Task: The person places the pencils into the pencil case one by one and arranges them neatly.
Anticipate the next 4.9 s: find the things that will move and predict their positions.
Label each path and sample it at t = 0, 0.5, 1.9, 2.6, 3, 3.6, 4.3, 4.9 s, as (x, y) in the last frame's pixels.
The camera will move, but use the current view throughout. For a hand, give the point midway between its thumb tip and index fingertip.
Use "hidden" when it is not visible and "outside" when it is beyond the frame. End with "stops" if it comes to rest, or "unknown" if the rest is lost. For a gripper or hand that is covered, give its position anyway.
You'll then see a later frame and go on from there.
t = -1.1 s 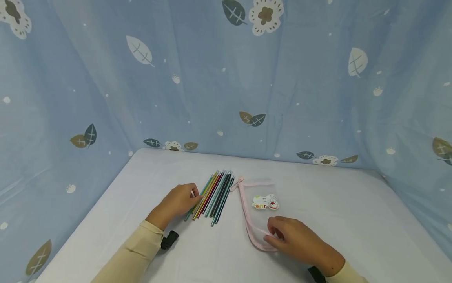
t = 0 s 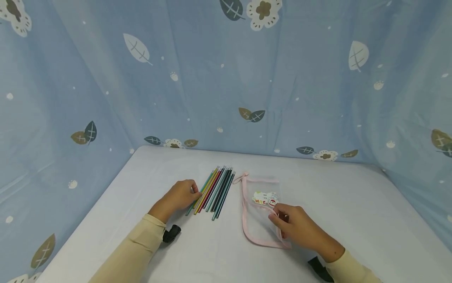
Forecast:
light teal pencil: (201, 192) (201, 192) (199, 193) (196, 195) (201, 194) (211, 199) (216, 211) (221, 217)
left hand: (197, 196) (195, 196) (195, 198) (192, 199) (196, 199) (207, 205) (213, 217) (217, 223)

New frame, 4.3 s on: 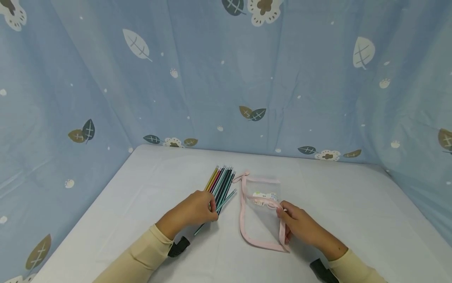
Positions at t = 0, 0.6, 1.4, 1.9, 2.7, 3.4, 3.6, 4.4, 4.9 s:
light teal pencil: (215, 212) (220, 218) (234, 221) (239, 220) (254, 216) (255, 215) stops
left hand: (212, 217) (217, 224) (232, 224) (240, 219) (253, 215) (255, 215) (255, 215) (256, 219) (257, 219)

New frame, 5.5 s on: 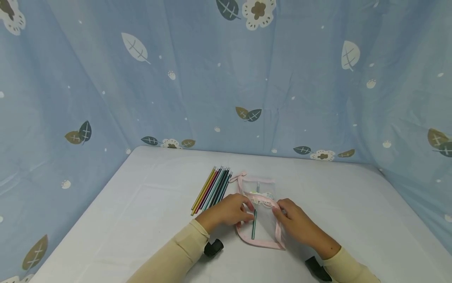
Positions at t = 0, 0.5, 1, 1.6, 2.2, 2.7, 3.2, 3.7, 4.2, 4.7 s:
yellow pencil: (203, 189) (203, 189) (203, 189) (203, 189) (203, 189) (202, 189) (201, 190) (200, 189) (203, 188) (216, 195)
left hand: (252, 217) (231, 200) (206, 191) (197, 192) (197, 194) (196, 196) (196, 197) (194, 196) (199, 193) (212, 204)

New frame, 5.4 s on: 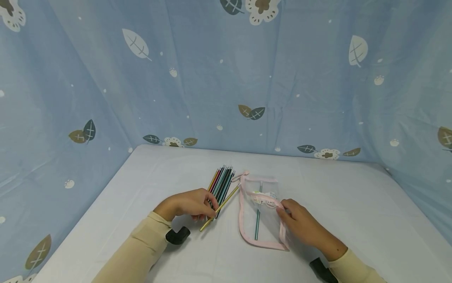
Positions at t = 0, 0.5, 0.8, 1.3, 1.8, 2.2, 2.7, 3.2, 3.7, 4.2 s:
yellow pencil: (220, 208) (221, 207) (223, 209) (232, 210) (243, 207) (249, 210) (254, 210) (256, 211) (259, 212) (264, 212)
left hand: (213, 218) (213, 218) (217, 218) (230, 213) (242, 212) (249, 214) (255, 216) (256, 216) (258, 216) (261, 218)

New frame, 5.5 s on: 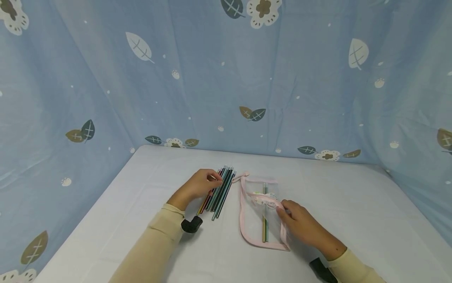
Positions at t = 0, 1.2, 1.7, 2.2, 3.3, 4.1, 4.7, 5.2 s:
yellow pencil: (208, 193) (208, 193) (207, 193) (206, 194) (222, 196) (224, 206) (230, 212) (236, 212)
left hand: (220, 183) (208, 187) (207, 189) (206, 191) (221, 193) (227, 202) (232, 208) (239, 208)

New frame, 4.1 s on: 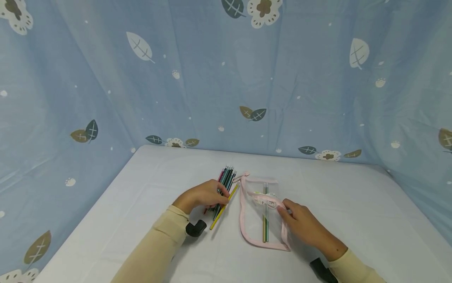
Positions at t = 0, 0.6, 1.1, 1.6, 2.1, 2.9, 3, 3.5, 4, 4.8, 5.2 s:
yellow pencil: (225, 206) (230, 212) (237, 212) (241, 212) (245, 210) (256, 212) (257, 212) (260, 211) stops
left hand: (227, 202) (233, 208) (240, 208) (245, 207) (247, 207) (256, 210) (257, 210) (258, 209) (259, 211) (221, 196) (211, 193)

